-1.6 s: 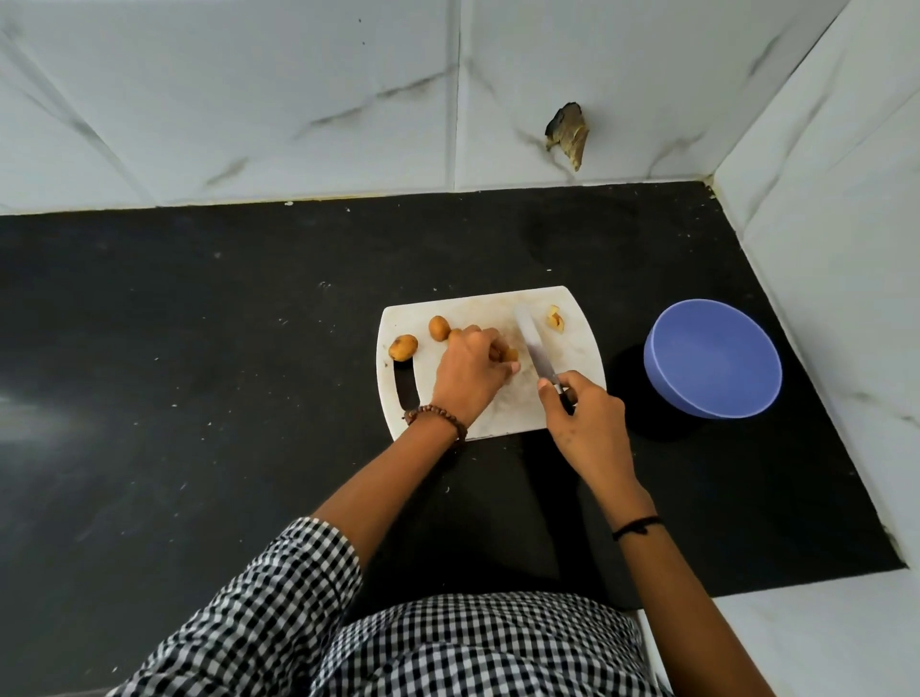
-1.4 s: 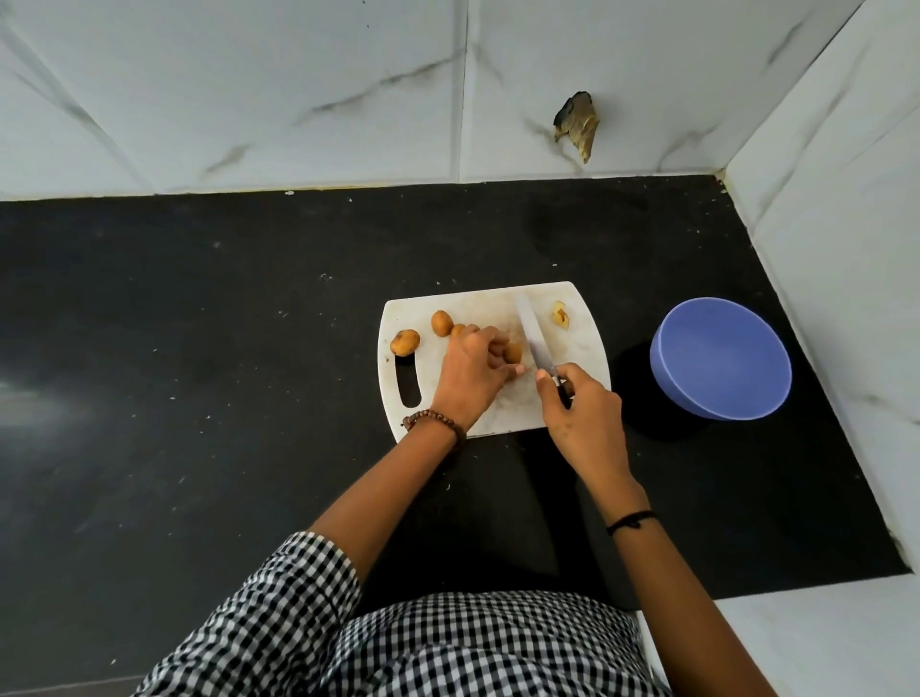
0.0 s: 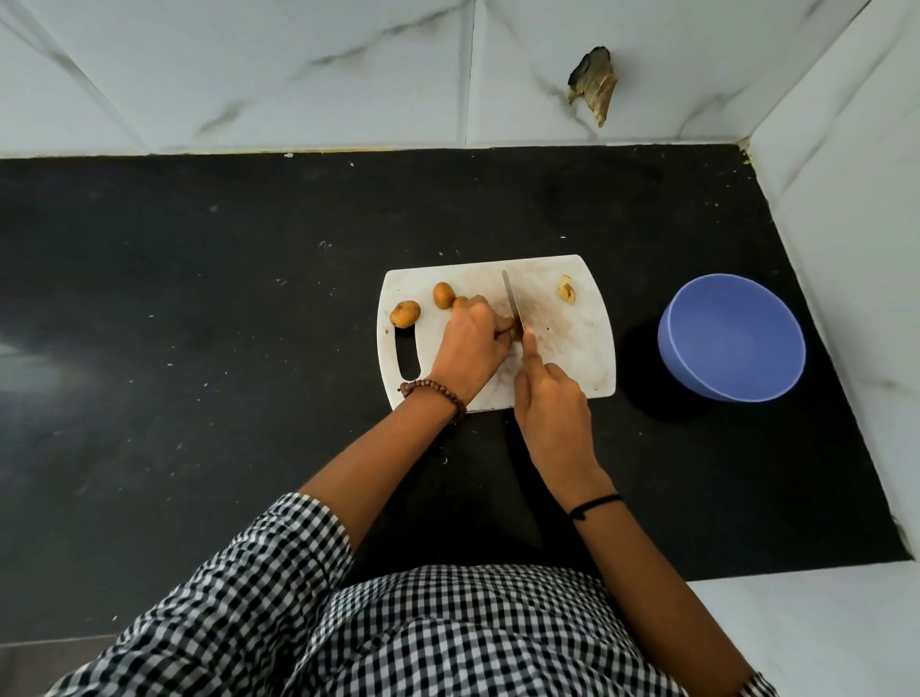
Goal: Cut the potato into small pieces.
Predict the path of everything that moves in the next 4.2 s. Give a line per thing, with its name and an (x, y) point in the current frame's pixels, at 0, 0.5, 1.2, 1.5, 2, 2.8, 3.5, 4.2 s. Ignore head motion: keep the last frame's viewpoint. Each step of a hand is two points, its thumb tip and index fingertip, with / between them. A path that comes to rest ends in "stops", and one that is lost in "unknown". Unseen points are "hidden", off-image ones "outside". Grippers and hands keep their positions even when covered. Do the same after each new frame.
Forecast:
kitchen knife with black handle: (517, 319) (517, 315) (520, 334) (524, 349) (551, 393) (519, 298) (491, 299) (562, 277)
small brown potato piece: (513, 329) (513, 327) (513, 328) (514, 329) (518, 327) (520, 330) (499, 328) (561, 305)
left hand: (506, 327)/(509, 333) (507, 326)/(512, 329) (509, 321)/(507, 326) (503, 325)/(505, 333) (501, 327)/(509, 333) (504, 334)/(505, 325) (481, 320)/(482, 298) (489, 332)/(490, 325)
right hand: (519, 371)/(536, 325) (518, 361)/(534, 315) (520, 390)/(537, 335) (531, 400)/(541, 347) (564, 422)/(564, 381) (523, 342)/(527, 331) (500, 330)/(501, 319) (556, 310)/(571, 307)

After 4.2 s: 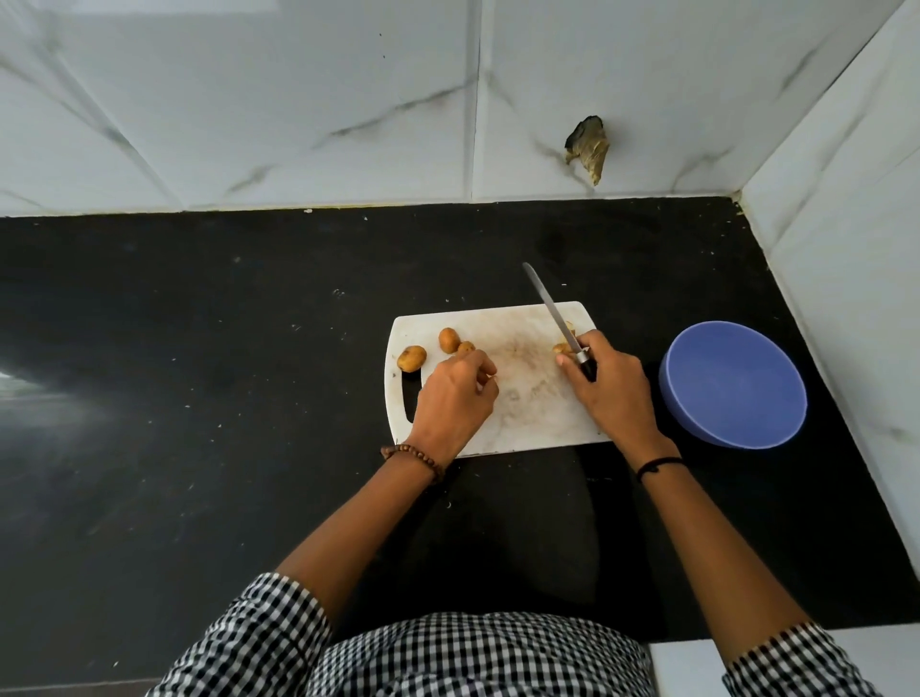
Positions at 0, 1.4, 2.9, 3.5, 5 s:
kitchen knife with black handle: (562, 323) (540, 363) (505, 361) (535, 424) (540, 340)
small brown potato half: (466, 348) (504, 377) (502, 375) (507, 381) (514, 373)
left hand: (492, 376)/(492, 369) (508, 387)/(502, 361) (503, 381)/(507, 375) (503, 386)/(506, 375) (509, 387)/(502, 352)
right hand: (557, 355)/(571, 352) (528, 394)/(540, 407) (510, 404)/(526, 360) (545, 456)/(554, 414) (523, 383)/(541, 365)

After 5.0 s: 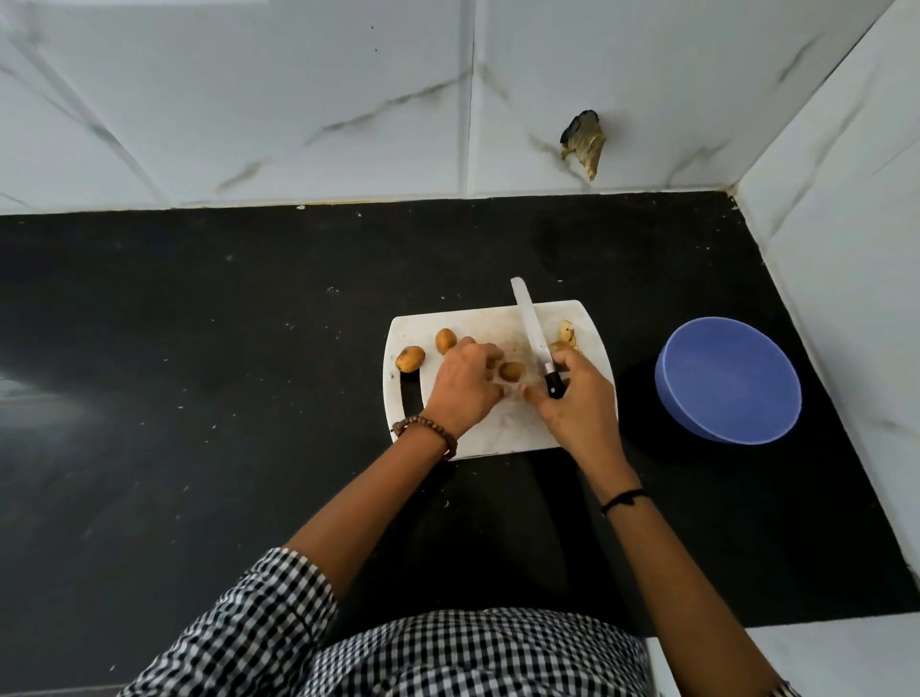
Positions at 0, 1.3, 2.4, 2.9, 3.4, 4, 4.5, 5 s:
kitchen knife with black handle: (536, 338) (532, 316) (520, 355) (511, 341) (536, 396) (548, 405) (531, 372) (517, 366)
left hand: (506, 385)/(499, 350) (510, 363)/(506, 348) (508, 357)/(509, 350) (507, 356)/(512, 352) (504, 357)/(505, 349) (508, 359)/(507, 348) (509, 370)/(510, 358) (504, 359)/(506, 357)
right hand: (520, 381)/(538, 363) (520, 363)/(539, 343) (524, 386)/(531, 359) (515, 385)/(532, 344) (544, 434)/(554, 393) (564, 430)/(572, 428) (538, 393)/(537, 373) (520, 399)/(532, 371)

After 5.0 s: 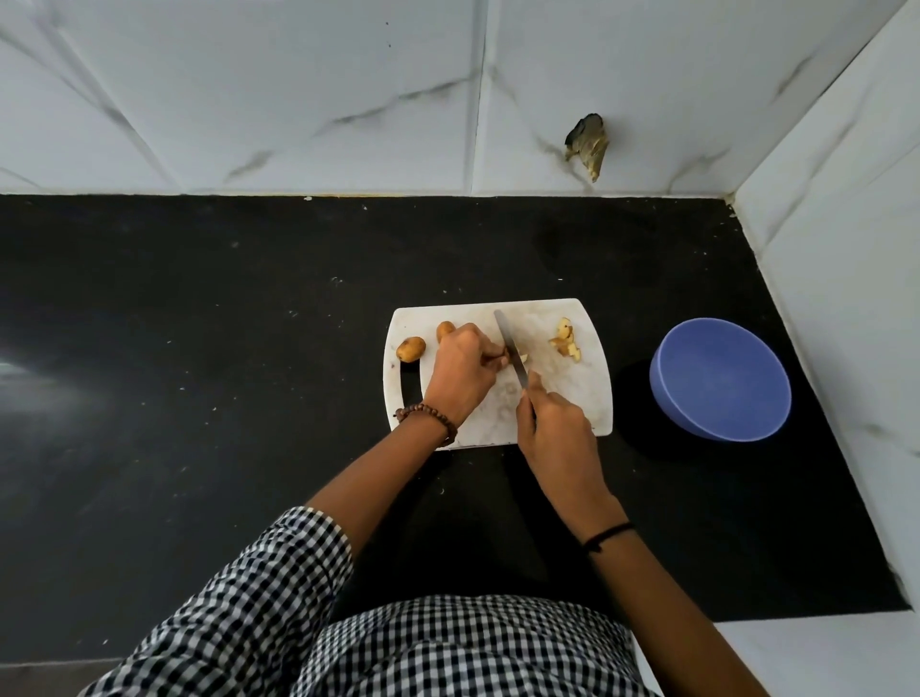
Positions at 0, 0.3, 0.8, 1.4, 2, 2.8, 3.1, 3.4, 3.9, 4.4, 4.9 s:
kitchen knife with black handle: (516, 359) (509, 345) (526, 386) (539, 406) (542, 321) (582, 293) (576, 297) (537, 293) (496, 309) (515, 319) (532, 343)
small brown potato half: (505, 355) (506, 357) (505, 354) (513, 352) (510, 353) (560, 340) stops
small oval brown potato: (444, 331) (444, 331) (444, 331) (444, 331) (444, 331) (444, 331) (444, 331) (455, 338) (474, 351) (493, 365) (497, 366)
left hand: (503, 352)/(505, 350) (502, 352)/(505, 351) (499, 354)/(502, 348) (503, 356)/(503, 349) (500, 357)/(504, 345) (543, 347)/(549, 331) (531, 351)/(537, 331) (489, 335)/(499, 317) (456, 332)/(463, 327) (507, 361)/(482, 355) (496, 377)/(496, 354)
right hand: (518, 391)/(530, 364) (511, 381)/(526, 348) (534, 422)/(541, 389) (548, 433)/(555, 429) (532, 366)/(540, 352) (566, 346)/(580, 330) (558, 353)/(572, 335) (530, 349)/(542, 341) (493, 351)/(502, 345) (498, 368)/(513, 354) (532, 376)/(532, 366)

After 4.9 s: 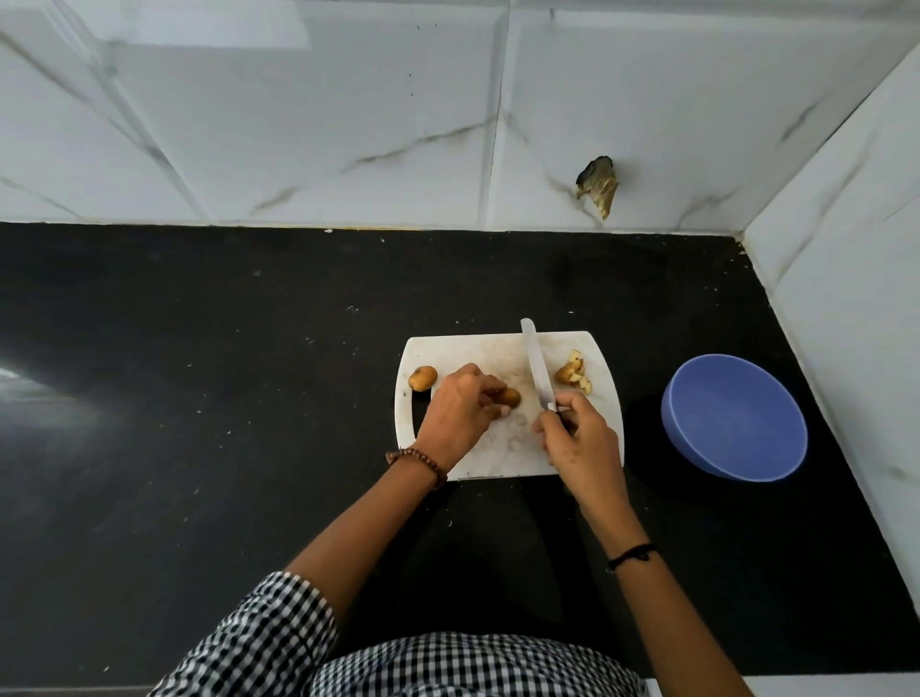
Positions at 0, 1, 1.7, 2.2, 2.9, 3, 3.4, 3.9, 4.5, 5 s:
kitchen knife with black handle: (542, 375) (523, 404) (504, 375) (527, 431) (565, 442) (567, 429) (566, 387) (543, 364) (553, 373) (550, 377)
small oval brown potato: (507, 397) (505, 397) (506, 394) (509, 397) (510, 396) (512, 390) (528, 384) (528, 384) (533, 378) (517, 391)
left hand: (507, 408)/(506, 385) (508, 403)/(509, 392) (502, 399)/(504, 390) (499, 399)/(501, 390) (507, 404)/(504, 394) (502, 404)/(502, 383) (515, 407)/(507, 390) (464, 361)/(474, 348) (530, 400)/(533, 370) (524, 387)/(521, 380)
right hand: (542, 408)/(542, 397) (529, 435)/(533, 412) (511, 425)/(529, 382) (538, 473)/(546, 434) (584, 462)/(581, 460) (583, 451)/(580, 445) (571, 409)/(577, 401) (547, 386)/(549, 390) (554, 394)/(554, 393) (553, 401)/(553, 403)

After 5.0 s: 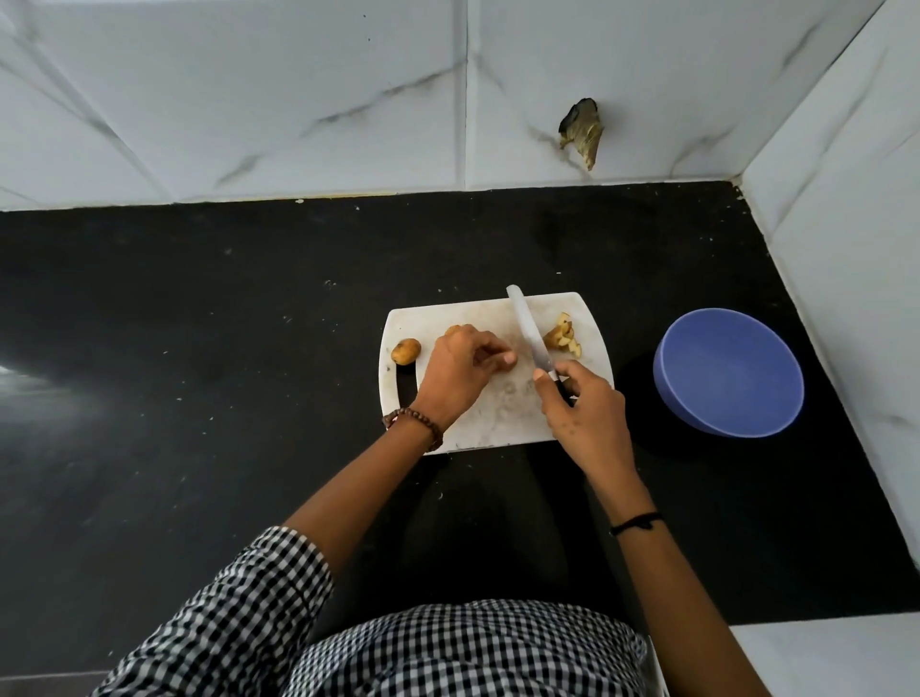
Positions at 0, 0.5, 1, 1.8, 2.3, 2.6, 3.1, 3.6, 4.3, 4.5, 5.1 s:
kitchen knife with black handle: (536, 343) (525, 356) (514, 356) (498, 342) (527, 411) (538, 412) (565, 385) (551, 350) (510, 310) (510, 313) (540, 326)
left hand: (510, 355)/(507, 348) (496, 365)/(495, 350) (499, 361)/(500, 350) (494, 359)/(500, 354) (494, 358)/(493, 351) (498, 362)/(496, 352) (519, 358)/(507, 349) (497, 341)/(497, 341) (474, 347)/(480, 338) (466, 346)/(472, 339) (501, 358)/(518, 341)
right hand: (539, 368)/(540, 370) (529, 379)/(530, 383) (521, 382)/(519, 386) (502, 384)/(517, 352) (534, 435)/(544, 413) (551, 432)/(559, 432) (577, 404)/(573, 408) (555, 375)/(554, 387) (492, 359)/(514, 343) (498, 360)/(518, 344) (525, 375)/(547, 350)

